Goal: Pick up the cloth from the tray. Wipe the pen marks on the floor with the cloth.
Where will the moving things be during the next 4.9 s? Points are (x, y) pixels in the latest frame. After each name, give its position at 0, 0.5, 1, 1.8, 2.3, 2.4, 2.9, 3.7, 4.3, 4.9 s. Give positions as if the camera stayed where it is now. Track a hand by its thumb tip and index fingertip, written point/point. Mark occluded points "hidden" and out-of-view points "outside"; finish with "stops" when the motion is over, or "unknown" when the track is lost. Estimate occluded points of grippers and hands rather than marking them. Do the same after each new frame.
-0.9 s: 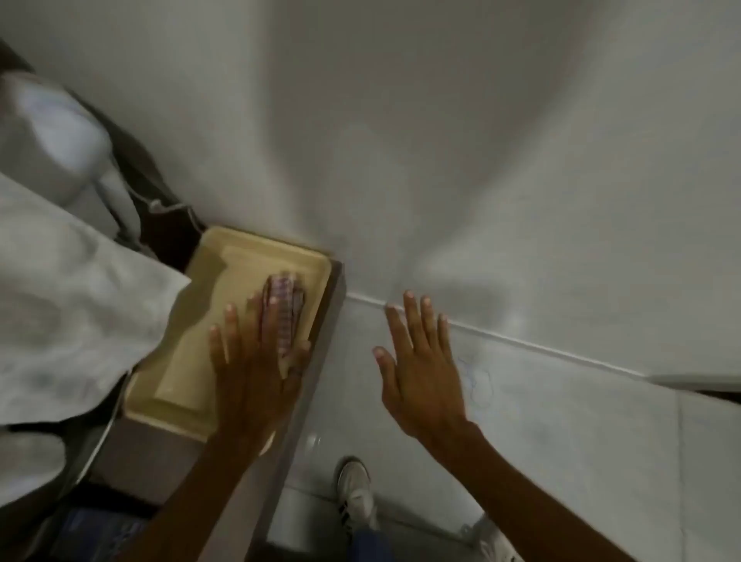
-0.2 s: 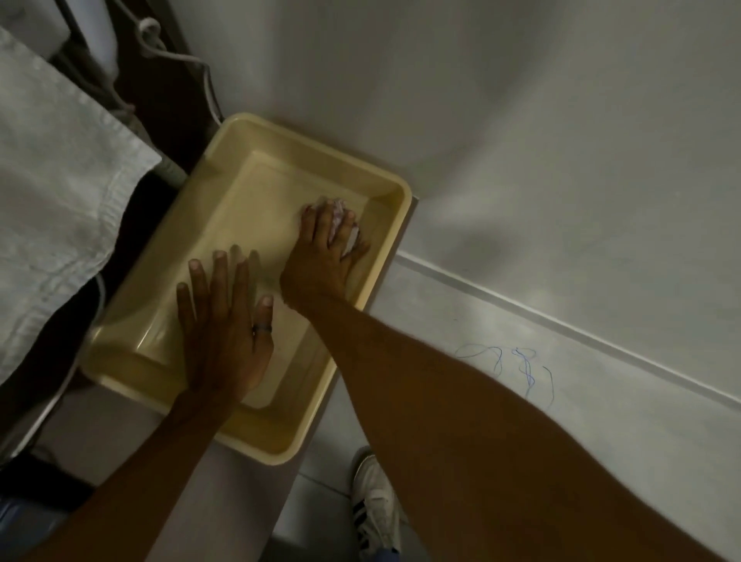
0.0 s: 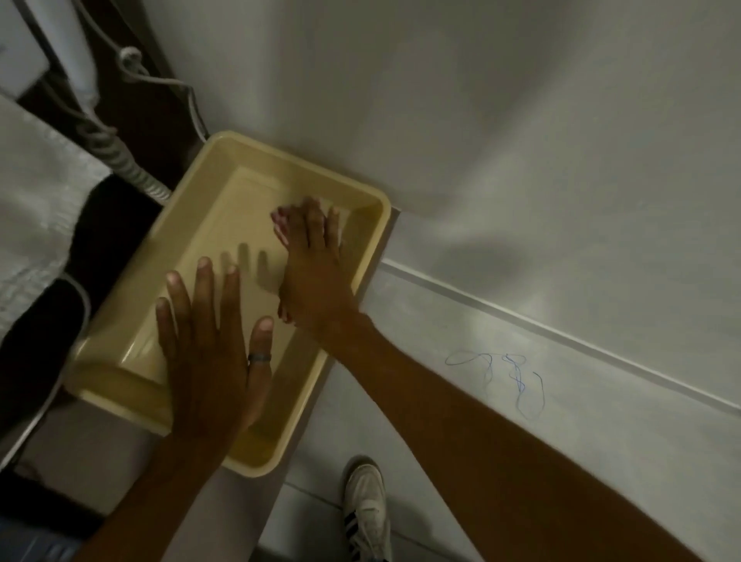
red and white checked cloth: (303, 257) (522, 488) (545, 452) (544, 407) (541, 390) (536, 393) (524, 394) (495, 418) (482, 429) (479, 368)
left hand: (260, 318)/(219, 271) (468, 462)/(439, 412) (453, 423)/(444, 389) (446, 404)/(437, 377) stops
right hand: (284, 298)/(297, 208) (485, 510)/(514, 440) (521, 441)/(539, 418) (532, 384)/(546, 366) (528, 370)/(541, 350) (524, 373)/(539, 355) (508, 376)/(518, 353) (480, 398)/(497, 377) (460, 412)/(476, 388) (464, 348)/(476, 329)

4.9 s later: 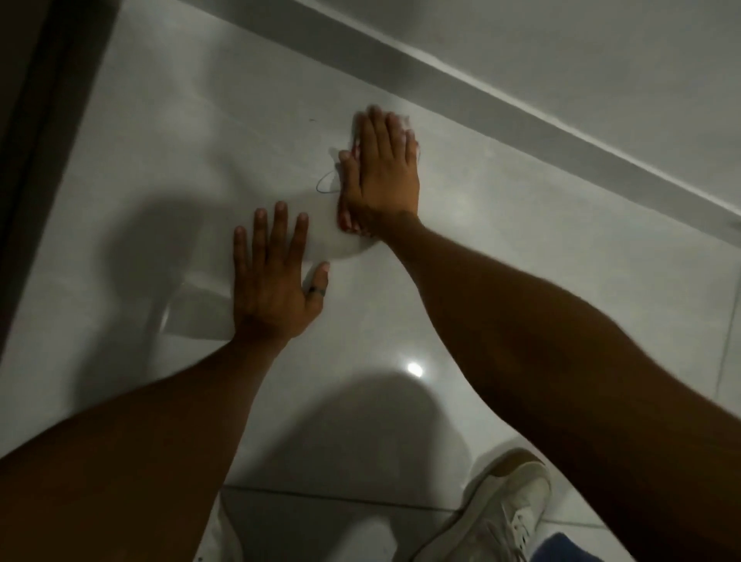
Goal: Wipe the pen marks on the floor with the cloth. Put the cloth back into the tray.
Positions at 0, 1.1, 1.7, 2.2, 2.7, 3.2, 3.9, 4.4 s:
red and white checked cloth: (372, 176) (380, 284) (349, 209) (361, 244) (440, 320) (458, 201) (358, 94) hidden
left hand: (322, 261)/(293, 209) (322, 262)/(293, 211) (316, 260)/(289, 208) (320, 260)/(293, 210) (321, 259)/(294, 208) (320, 262)/(294, 212) outside/(419, 51) unknown
right hand: (346, 149)/(369, 114) (353, 280)/(349, 233) (322, 188)/(315, 148) (334, 229)/(324, 190) (410, 317)/(414, 270) (443, 196)/(461, 147) outside unknown

